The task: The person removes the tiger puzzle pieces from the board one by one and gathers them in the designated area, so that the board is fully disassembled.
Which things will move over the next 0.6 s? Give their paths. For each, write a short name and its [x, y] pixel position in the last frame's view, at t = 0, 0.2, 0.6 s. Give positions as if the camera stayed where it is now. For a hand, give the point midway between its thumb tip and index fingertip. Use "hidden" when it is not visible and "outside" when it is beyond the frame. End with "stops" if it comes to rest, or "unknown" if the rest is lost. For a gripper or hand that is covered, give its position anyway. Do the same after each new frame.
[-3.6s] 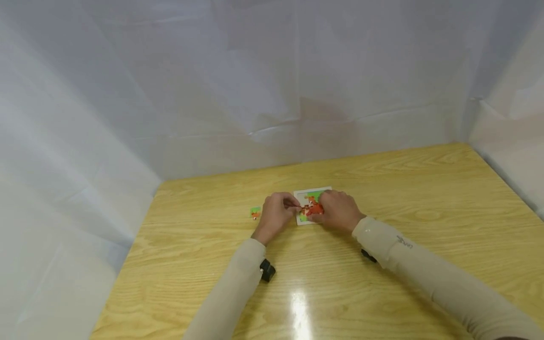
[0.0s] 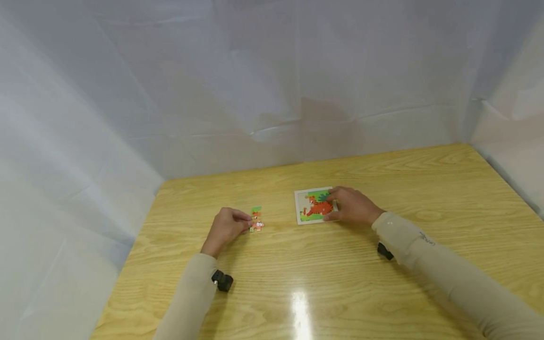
left hand: [246, 221] [246, 220] [255, 212]

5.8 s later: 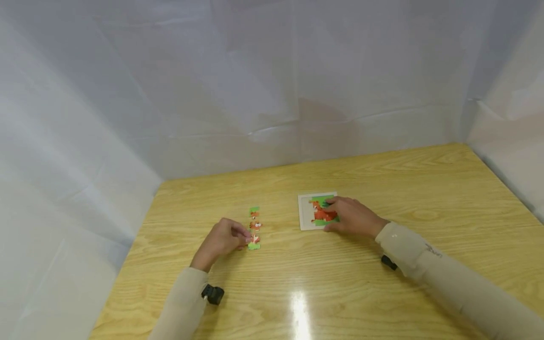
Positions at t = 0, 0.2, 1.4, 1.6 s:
left hand: [244, 237] [243, 237] [275, 214] [286, 209]

